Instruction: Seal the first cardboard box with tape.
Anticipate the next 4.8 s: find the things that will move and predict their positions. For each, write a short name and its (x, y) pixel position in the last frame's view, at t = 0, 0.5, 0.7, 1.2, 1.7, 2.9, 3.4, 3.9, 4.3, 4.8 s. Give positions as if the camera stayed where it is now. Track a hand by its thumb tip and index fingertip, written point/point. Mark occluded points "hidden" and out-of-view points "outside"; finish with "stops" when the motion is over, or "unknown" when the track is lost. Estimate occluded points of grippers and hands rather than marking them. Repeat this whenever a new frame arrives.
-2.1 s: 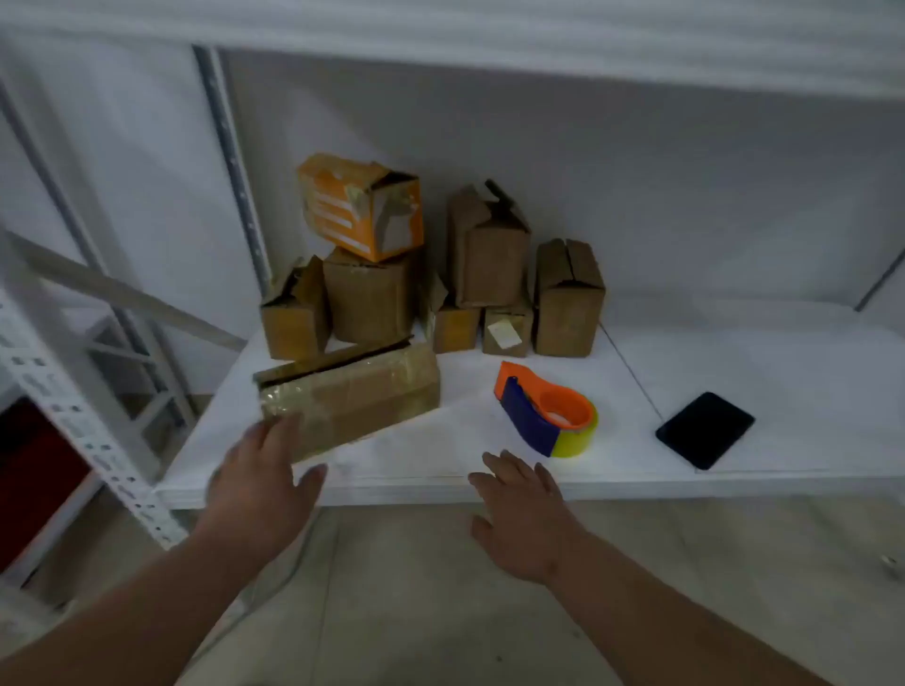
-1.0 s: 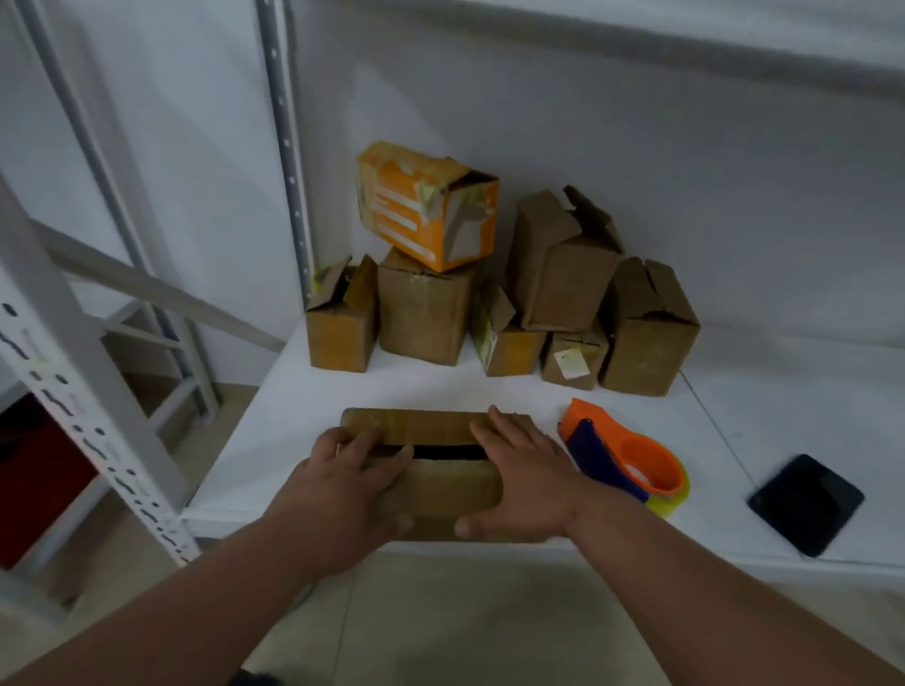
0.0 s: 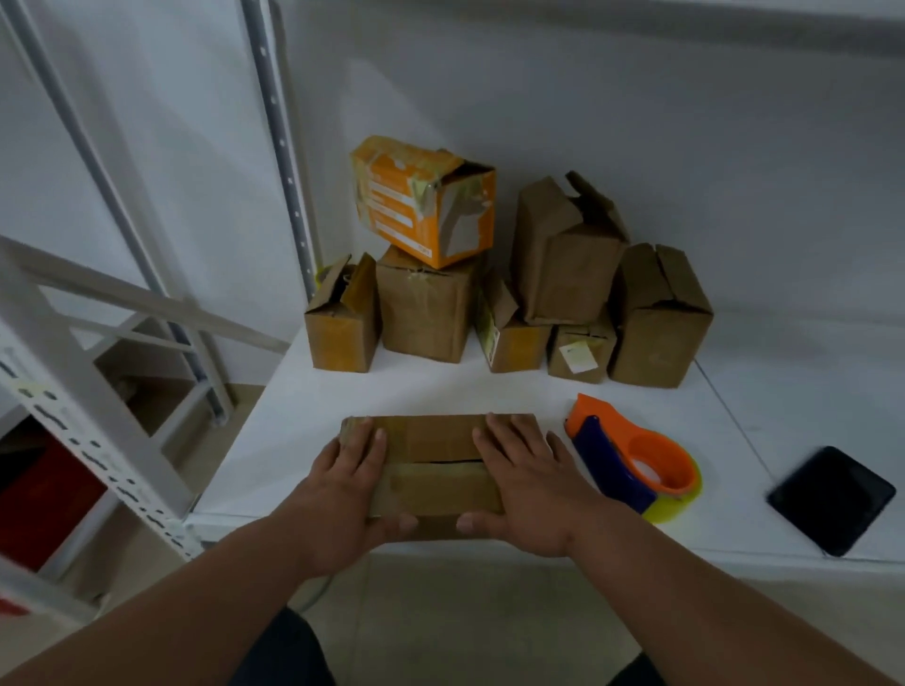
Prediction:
long flat brown cardboard box: (438, 475) (450, 470) (451, 470) (448, 471) (412, 481) stops
blue and orange tape dispenser: (632, 458) (627, 446) (629, 446) (605, 404) (492, 431) (460, 459) (452, 453) (473, 443) (518, 429) (544, 422)
left hand: (417, 523)/(382, 423) (419, 519)/(384, 424) (409, 503)/(382, 424) (397, 467)/(394, 425) (368, 347)/(387, 365) (338, 417)/(358, 419) (339, 409)/(355, 417) (316, 397)/(329, 400) (277, 393)/(292, 395) (280, 436)/(292, 438)
right hand: (460, 519)/(475, 422) (577, 424)/(618, 395) (605, 452)/(631, 456) (622, 395)/(613, 402) (510, 417)/(494, 428) (470, 449)/(452, 452) (433, 434)/(450, 441) (448, 417)/(463, 432) (472, 398)/(506, 420) (488, 398)/(518, 410)

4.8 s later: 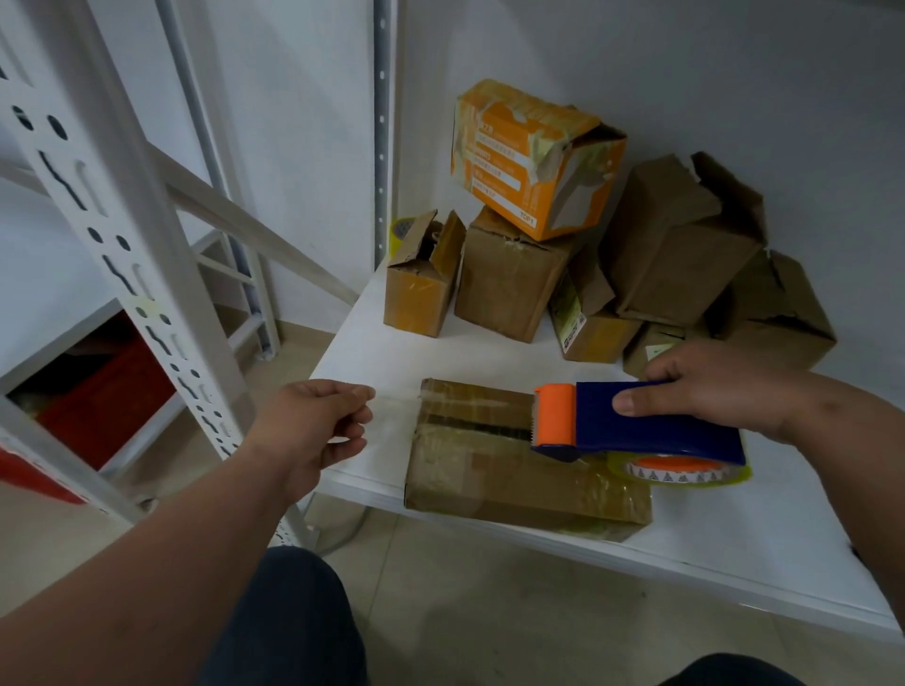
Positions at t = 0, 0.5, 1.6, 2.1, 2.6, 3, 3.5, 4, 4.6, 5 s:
long flat brown cardboard box: (520, 461) (520, 461) (520, 461) (520, 461) (524, 456) (530, 457) (535, 458) (540, 458) (530, 453) (535, 452)
blue and orange tape dispenser: (643, 429) (635, 421) (621, 434) (622, 436) (622, 437) (628, 438) (699, 432) (761, 446) (802, 461) (745, 474)
left hand: (365, 393)/(375, 396) (377, 396)/(380, 397) (394, 427)/(390, 441) (401, 440)/(390, 435) (500, 507)/(492, 364) (507, 509)/(508, 381) (509, 504)/(504, 382) (513, 507)/(503, 380) (500, 497)/(503, 375) (501, 500)/(509, 376)
right hand: (603, 396)/(628, 413) (587, 388)/(614, 404) (569, 401)/(610, 413) (569, 405)/(609, 411) (570, 408)/(608, 410) (578, 411)/(617, 413) (650, 401)/(681, 417) (715, 404)/(748, 428) (755, 433)/(797, 453) (692, 446)/(738, 456)

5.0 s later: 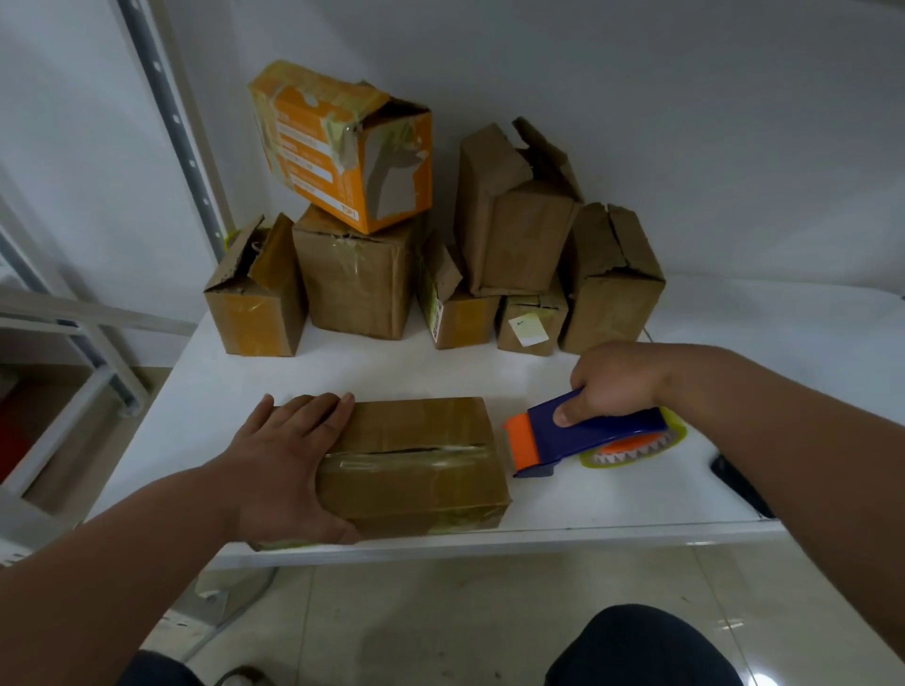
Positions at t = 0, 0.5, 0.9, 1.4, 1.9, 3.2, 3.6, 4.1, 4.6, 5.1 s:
long flat brown cardboard box: (380, 468) (368, 469) (366, 467) (397, 418) (386, 424) (380, 430) stops
blue and orange tape dispenser: (597, 431) (577, 443) (575, 469) (601, 465) (575, 469) (487, 666) (482, 657) (469, 602) (555, 477) (550, 465)
left hand: (363, 526)/(355, 387) (470, 525)/(458, 410) (468, 525)/(452, 415) (435, 522)/(455, 423) (357, 511)/(420, 451) (386, 546)/(403, 571) (378, 544)/(395, 567) (301, 519)/(325, 522) (294, 445)/(298, 445) (265, 462)/(271, 460)
right hand: (548, 416)/(589, 415) (527, 423)/(565, 426) (521, 446)/(541, 438) (568, 431)/(595, 455) (572, 438)/(590, 475) outside/(489, 614) (497, 656)/(489, 620) (458, 599)/(482, 590) (540, 462)/(553, 469) (524, 450)/(539, 457)

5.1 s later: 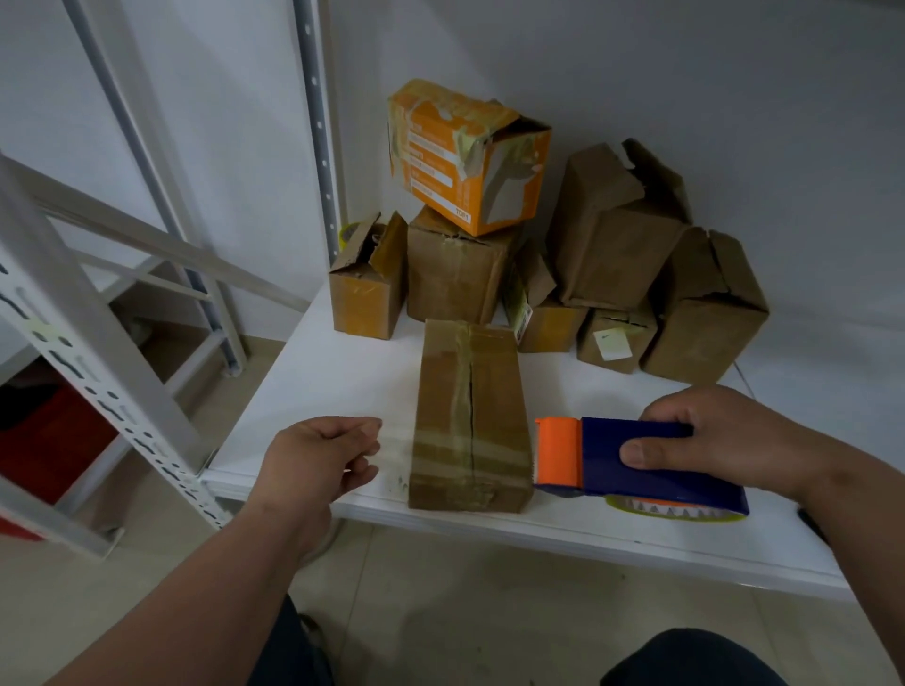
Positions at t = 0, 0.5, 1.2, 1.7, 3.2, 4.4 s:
blue and orange tape dispenser: (642, 465) (646, 454) (628, 459) (629, 463) (603, 481) (632, 482)
left hand: (373, 424)/(377, 423) (393, 435)/(396, 434) (401, 442)/(402, 439) (482, 463)/(460, 384) (489, 490)/(493, 410) (474, 486)/(482, 415)
right hand: (620, 445)/(628, 459) (603, 433)/(630, 440) (586, 443)/(613, 447) (590, 448)/(616, 452) (549, 454)/(584, 452) (609, 438)/(636, 477)

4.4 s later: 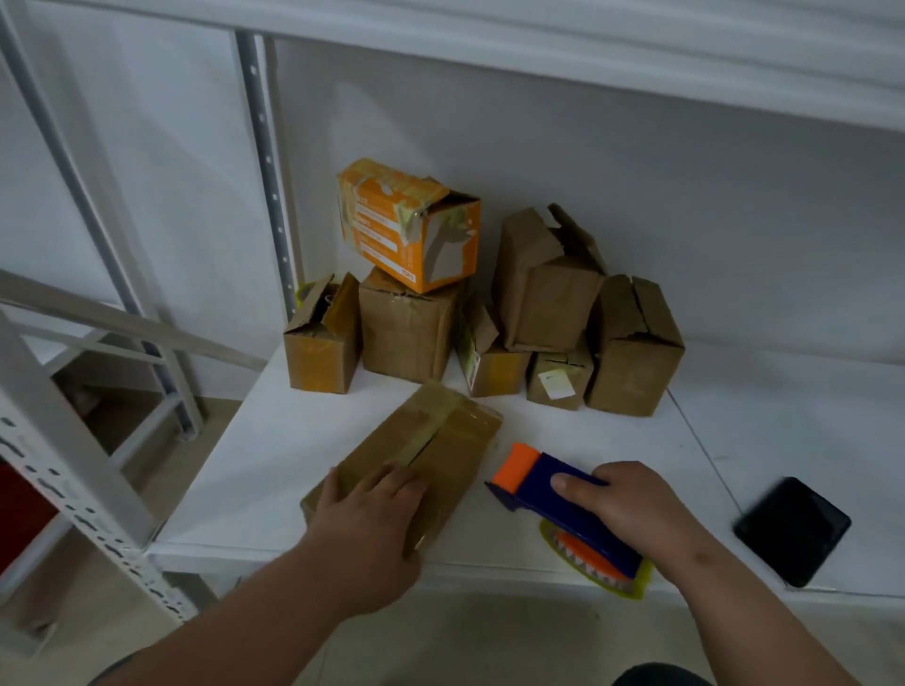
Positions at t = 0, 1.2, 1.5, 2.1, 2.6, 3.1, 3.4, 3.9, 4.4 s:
blue and orange tape dispenser: (573, 515) (546, 487) (542, 502) (508, 566) (497, 599) (473, 615) (465, 599) (551, 521) (547, 498)
left hand: (426, 534)/(433, 462) (446, 550)/(445, 468) (437, 504)/(439, 454) (436, 497)/(459, 495) (401, 510)/(439, 510) (387, 541)/(406, 540) (368, 535)/(386, 535) (329, 476)/(339, 470) (336, 471)/(343, 462)
right hand: (549, 474)/(577, 510) (558, 486)/(559, 489) (553, 505)/(551, 496) (530, 567)/(518, 563) (519, 610)/(506, 575) (474, 613)/(490, 598) (464, 601)/(479, 595) (545, 506)/(552, 516) (537, 485)/(544, 491)

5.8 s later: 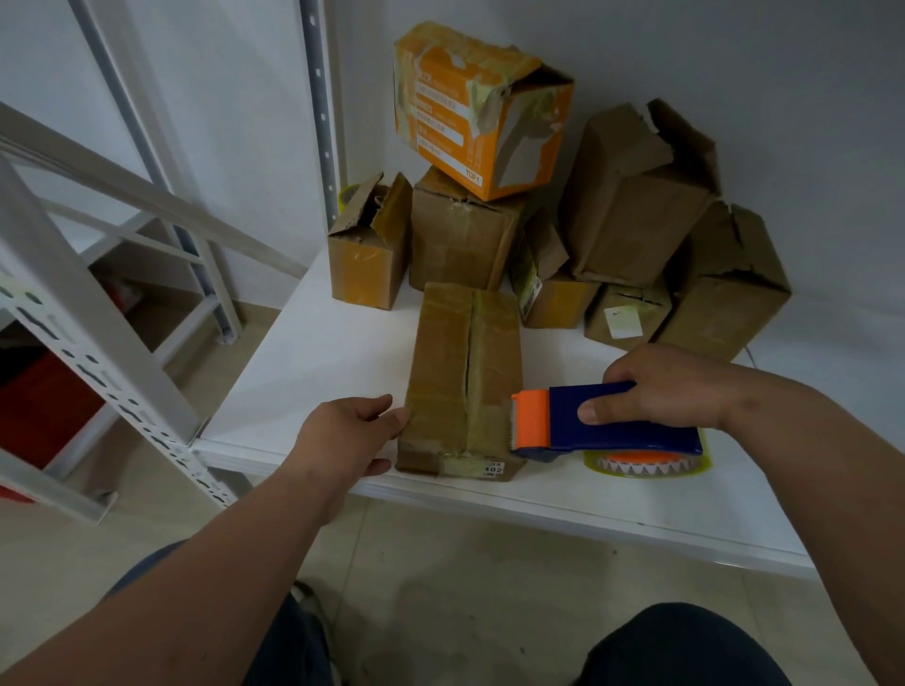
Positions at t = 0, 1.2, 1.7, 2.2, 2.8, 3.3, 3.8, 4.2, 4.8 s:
long flat brown cardboard box: (462, 379) (475, 383) (482, 383) (482, 382) (480, 381) (476, 380) (471, 386) (467, 395) (464, 403)
blue and orange tape dispenser: (612, 426) (612, 438) (668, 451) (617, 447) (623, 475) (625, 478) (660, 470) (637, 452) (671, 440)
left hand: (404, 407)/(393, 398) (492, 457)/(494, 381) (494, 459)/(501, 386) (497, 463)/(512, 395) (510, 474)/(515, 397) (538, 466)/(511, 403) (521, 470)/(503, 409) (486, 473)/(480, 394) (444, 473)/(425, 428)
right hand: (570, 405)/(597, 410) (584, 415)/(605, 423) (626, 431)/(658, 438) (562, 422)/(601, 421) (573, 431)/(595, 443) (570, 433)/(610, 436) (612, 423)/(654, 431) (613, 406)/(646, 438) (663, 396)/(685, 440)

